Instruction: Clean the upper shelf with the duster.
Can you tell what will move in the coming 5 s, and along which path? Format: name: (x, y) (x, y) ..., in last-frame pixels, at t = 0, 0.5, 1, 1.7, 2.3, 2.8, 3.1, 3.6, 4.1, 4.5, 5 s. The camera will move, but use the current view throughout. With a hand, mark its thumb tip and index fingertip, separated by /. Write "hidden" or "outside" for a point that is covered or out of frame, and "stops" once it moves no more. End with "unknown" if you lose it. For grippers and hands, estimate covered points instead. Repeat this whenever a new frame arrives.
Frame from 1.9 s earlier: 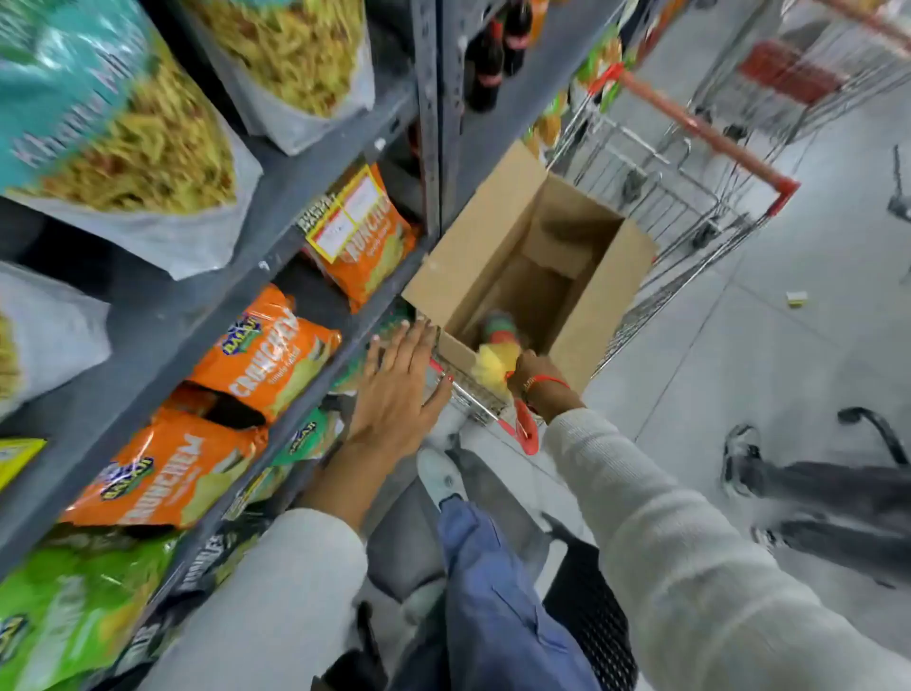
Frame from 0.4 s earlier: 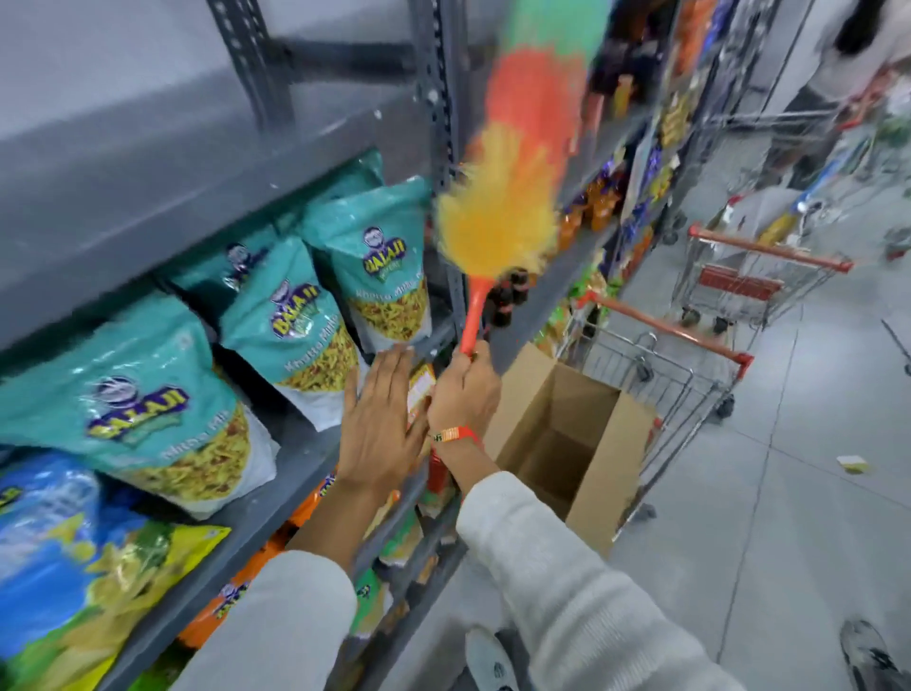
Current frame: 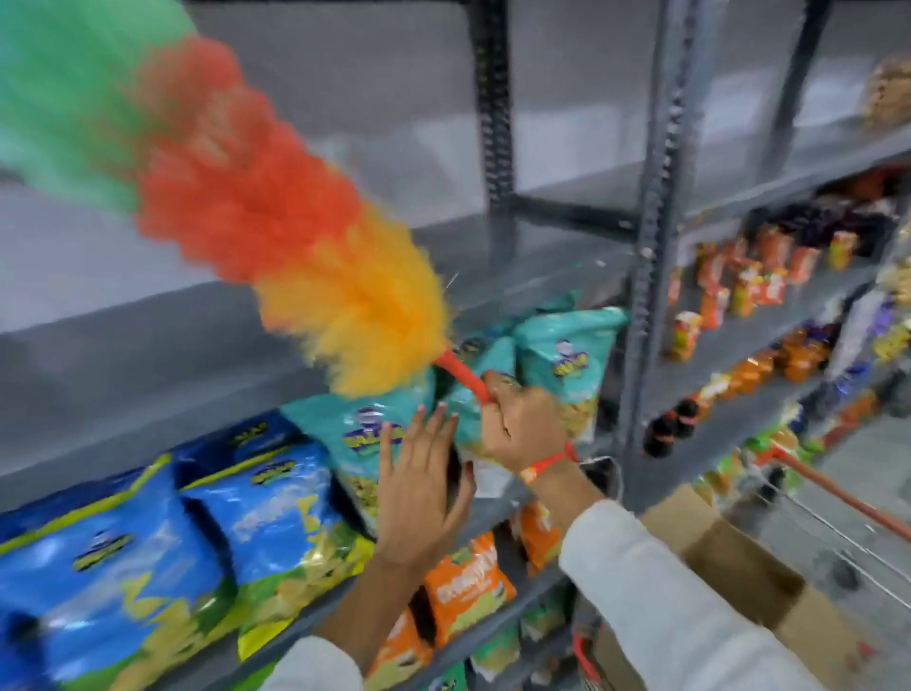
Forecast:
rainbow feather duster with red handle: (349, 299) outside outside outside (70, 306) (60, 380) (152, 340) (142, 298) (248, 306) (232, 290) (293, 321)
left hand: (469, 457)/(458, 414) (28, 496)/outside outside (36, 458)/(11, 453) (42, 462)/(10, 438) (128, 437)/(106, 421) (163, 420)/(141, 407) (181, 413)/(160, 391) (265, 392)/(244, 369) (269, 388)/(248, 367) (313, 382)/(297, 360)
right hand: (485, 398)/(477, 398) (72, 317)/(78, 314) (96, 333)/(105, 349) (152, 338)/(192, 339) (187, 269)/(214, 264) (181, 313)/(264, 306) (236, 308)/(302, 304) (229, 273)/(308, 280) (310, 291)/(372, 294) (299, 273)/(372, 286) (379, 302)/(458, 302)

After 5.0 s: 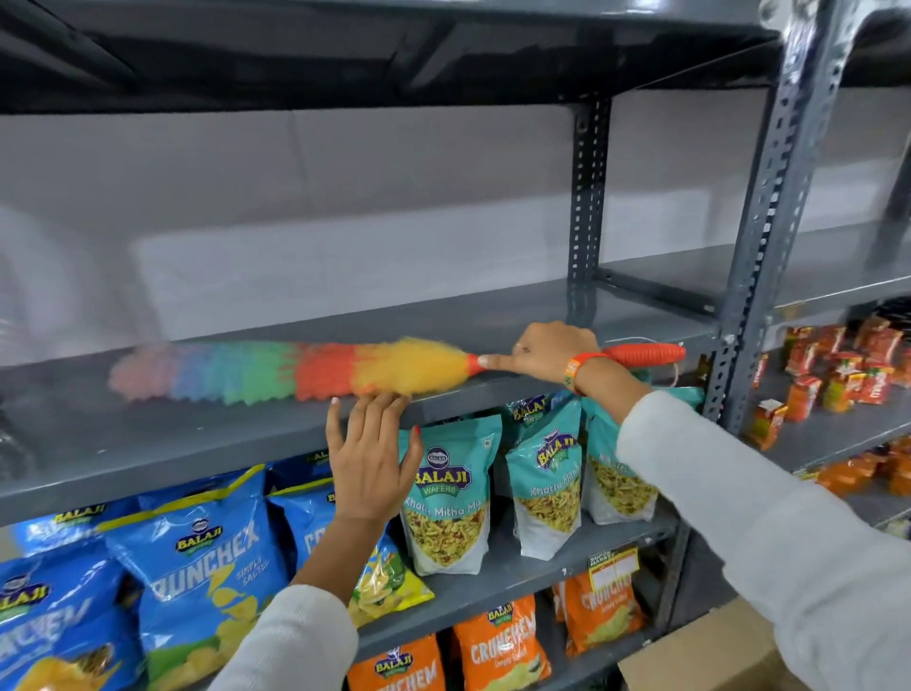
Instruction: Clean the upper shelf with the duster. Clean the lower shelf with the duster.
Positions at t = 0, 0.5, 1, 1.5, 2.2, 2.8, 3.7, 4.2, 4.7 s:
rainbow feather duster with red handle: (401, 366) (459, 316) (531, 332) (588, 302) (531, 345) (667, 315) (457, 318) (182, 406) (200, 376)
left hand: (410, 420)/(398, 399) (421, 399)/(409, 384) (515, 385)/(506, 371) (539, 385)/(534, 369) (549, 386)/(536, 373) (569, 378)/(555, 358) (473, 412)/(463, 378) (268, 457)/(255, 419) (271, 430)/(265, 406)
right hand: (474, 359)/(544, 367) (507, 315)/(552, 335) (605, 321)/(659, 339) (633, 309)/(691, 325) (601, 339)/(669, 357) (711, 325)/(785, 348) (527, 330)/(575, 359) (270, 381)/(340, 384) (258, 359)/(317, 354)

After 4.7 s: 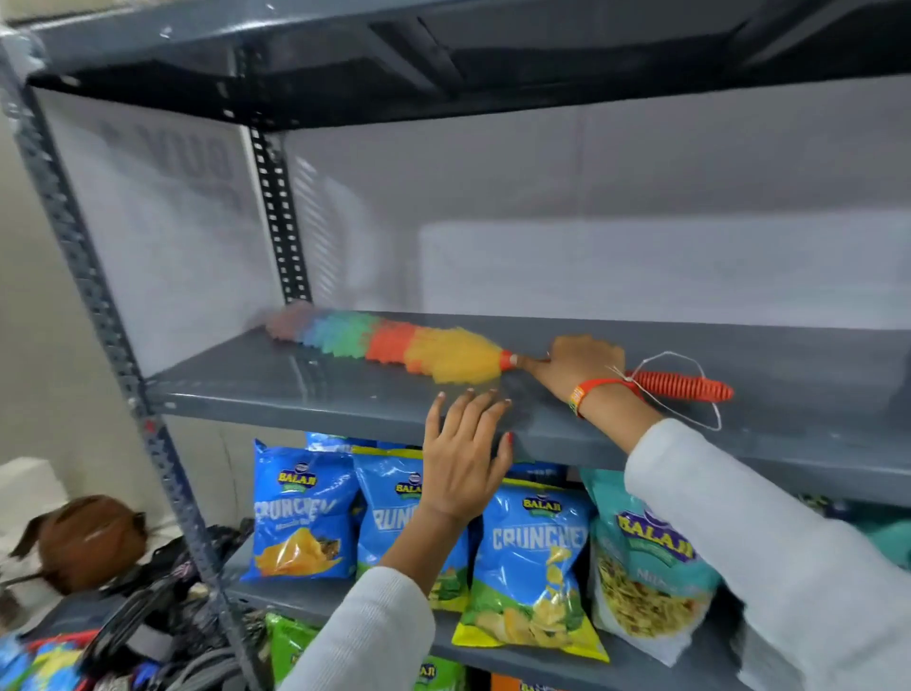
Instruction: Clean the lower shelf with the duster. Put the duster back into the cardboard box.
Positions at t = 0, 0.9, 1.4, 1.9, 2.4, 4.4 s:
rainbow feather duster with red handle: (453, 355) outside outside outside outside outside
left hand: (503, 426)/(501, 400) (843, 491)/(835, 459) (908, 486)/(890, 449) (897, 492)/(882, 449) outside outside
right hand: (504, 353)/(555, 359) outside outside outside outside outside

